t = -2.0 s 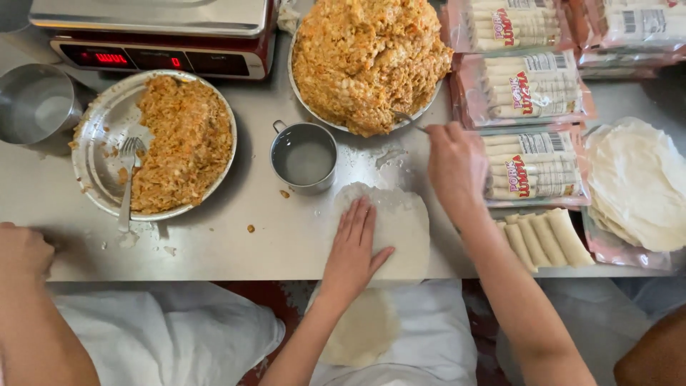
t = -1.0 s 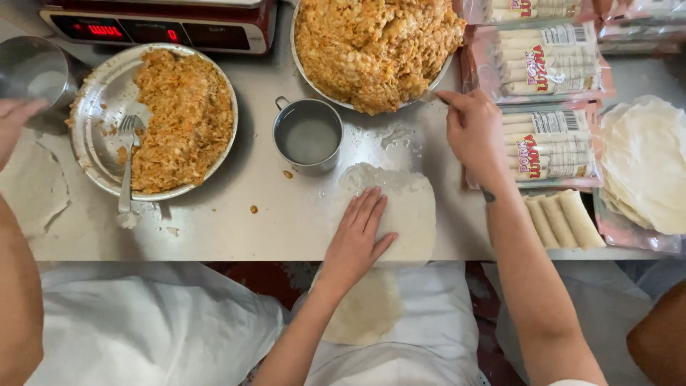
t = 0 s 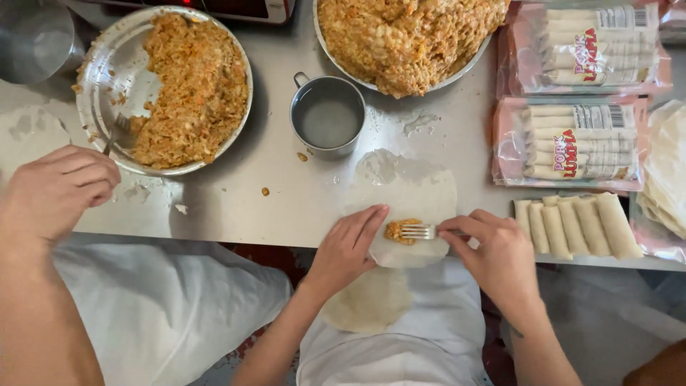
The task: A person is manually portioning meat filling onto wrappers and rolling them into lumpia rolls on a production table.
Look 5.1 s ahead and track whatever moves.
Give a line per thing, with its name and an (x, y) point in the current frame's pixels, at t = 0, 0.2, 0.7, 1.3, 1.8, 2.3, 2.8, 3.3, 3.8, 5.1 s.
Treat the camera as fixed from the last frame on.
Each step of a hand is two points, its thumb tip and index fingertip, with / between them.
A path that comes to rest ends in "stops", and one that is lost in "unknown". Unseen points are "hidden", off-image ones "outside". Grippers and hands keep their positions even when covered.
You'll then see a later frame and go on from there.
metal fork: (427, 232) (431, 230) (411, 230) (459, 90) (468, 103) stops
lumpia wrapper: (403, 210) (403, 210) (403, 210) (403, 210) (407, 195) (407, 196) (406, 199) (406, 188) (407, 181) (405, 229)
left hand: (373, 246)/(388, 208) (372, 246)/(387, 208) (381, 248)/(386, 209) (402, 231)/(389, 236) (406, 238)/(406, 211) (382, 209)/(390, 199) (370, 219)/(354, 219) (411, 225)/(407, 205) (396, 198)/(398, 192) (402, 226)/(405, 215)
right hand: (444, 236)/(442, 234) (446, 236)/(444, 231) (430, 231)/(426, 226) (486, 115)/(467, 106) (412, 232)/(411, 199) (432, 206)/(430, 203) (443, 211)/(462, 220) (416, 215)/(412, 206) (419, 197)/(416, 191) (417, 225)/(410, 211)

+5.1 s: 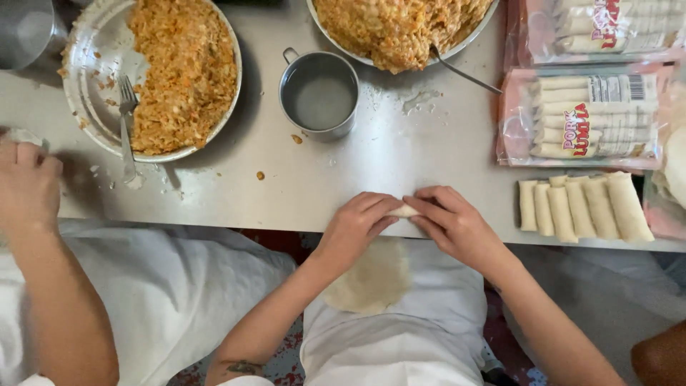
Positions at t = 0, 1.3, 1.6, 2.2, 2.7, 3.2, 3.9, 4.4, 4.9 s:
lumpia wrapper: (404, 211) (515, 205) stops
lumpia wrapper: hidden hidden hidden hidden hidden hidden (335, 269) (374, 267) (377, 262)
left hand: (399, 209)/(402, 198) (352, 247)/(349, 240) (357, 251)/(342, 236) (378, 262)/(379, 250) (383, 259)/(382, 248) (360, 249)/(357, 238) (304, 250)/(305, 248) (363, 255)/(356, 241) (385, 265)/(379, 251)
right hand: (414, 208)/(407, 194) (403, 261)/(404, 248) (391, 239)/(396, 236) (399, 265)/(409, 261) (397, 259)/(399, 241) (384, 260)/(387, 236) (386, 236)/(390, 242) (397, 258)/(386, 246) (378, 278)/(380, 246)

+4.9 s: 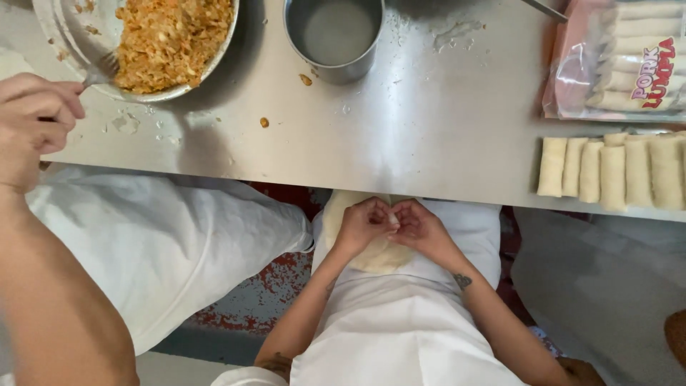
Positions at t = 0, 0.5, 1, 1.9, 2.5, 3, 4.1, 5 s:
lumpia wrapper: (388, 223) (385, 228) (385, 229) (389, 233) (388, 234) (385, 232) (379, 226) (417, 136)
left hand: (397, 226)/(391, 212) (381, 213)/(380, 200) (380, 206)/(377, 200) (391, 203)/(389, 195) (382, 196)/(378, 198) (376, 197)/(372, 199) (376, 249)/(374, 216) (447, 191)/(439, 136)
right hand: (388, 240)/(393, 207) (392, 223)/(395, 203) (393, 216)/(397, 205) (402, 208)/(402, 202) (398, 204)/(402, 209) (401, 197)/(404, 211) (392, 236)/(390, 224) (440, 113)/(436, 87)

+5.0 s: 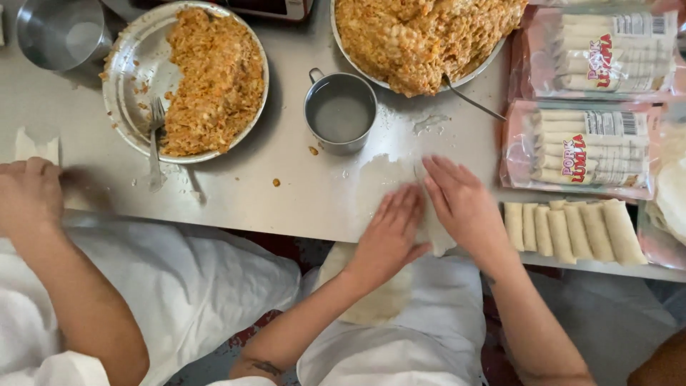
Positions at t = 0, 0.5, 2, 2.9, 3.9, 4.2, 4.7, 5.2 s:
metal fork: (472, 101) (472, 101) (479, 94) outside (501, 37) (489, 49) (458, 85) (462, 87)
lumpia wrapper: (405, 198) (394, 214) (417, 214) stops
left hand: (432, 246)/(423, 199) (445, 269)/(450, 242) (417, 233)/(403, 197) stops
right hand: (423, 181)/(419, 162) (332, 152)/(338, 113) (505, 102)/(495, 89) (588, 11)/(567, 2) (512, 11)/(507, 5) (519, 49)/(518, 56) (471, 86)/(479, 88) (471, 88)/(479, 95)

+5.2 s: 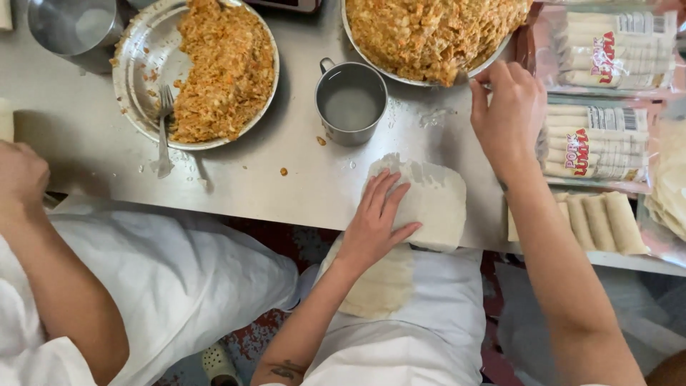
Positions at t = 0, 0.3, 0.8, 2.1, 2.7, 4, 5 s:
metal fork: (466, 77) (460, 113) (432, 221) (421, 228) (459, 97) stops
lumpia wrapper: (424, 204) (424, 204) (424, 204) (424, 204) (411, 190) (412, 195) (408, 186)
left hand: (424, 222)/(408, 186) (408, 238)/(398, 195) (380, 230)/(393, 204) (394, 242)/(396, 216) (409, 223)/(410, 196) (378, 210)/(358, 208) (404, 206)/(405, 197)
right hand: (475, 80)/(483, 86) (470, 120)/(479, 125) (452, 229)/(451, 222) (443, 230)/(440, 225) (419, 218)/(417, 189) (444, 208)/(467, 211) (423, 208)/(418, 199)

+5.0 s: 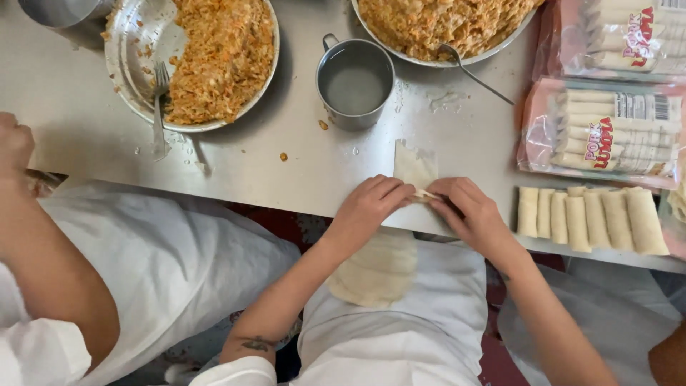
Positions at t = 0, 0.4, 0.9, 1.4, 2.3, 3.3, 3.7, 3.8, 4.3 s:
lumpia wrapper: (416, 176) (416, 166) (419, 161) (415, 193) (525, 212) stops
lumpia wrapper: hidden hidden hidden hidden hidden (421, 207) (423, 193) (400, 187) (409, 189)
left hand: (411, 197)/(412, 187) (410, 184)/(417, 171) (407, 163)/(412, 151) (413, 195)/(414, 182) (384, 237)/(386, 219) (391, 176)/(394, 170) (431, 217)/(410, 165) (438, 225)/(421, 176) (426, 231)/(392, 178)
right hand: (430, 200)/(426, 190) (426, 188)/(432, 174) (434, 163)/(426, 154) (424, 198)/(420, 184) (527, 216)/(577, 212) (461, 187)/(473, 159) (441, 165)/(440, 142) (392, 139)/(384, 114) (424, 175)/(416, 138)

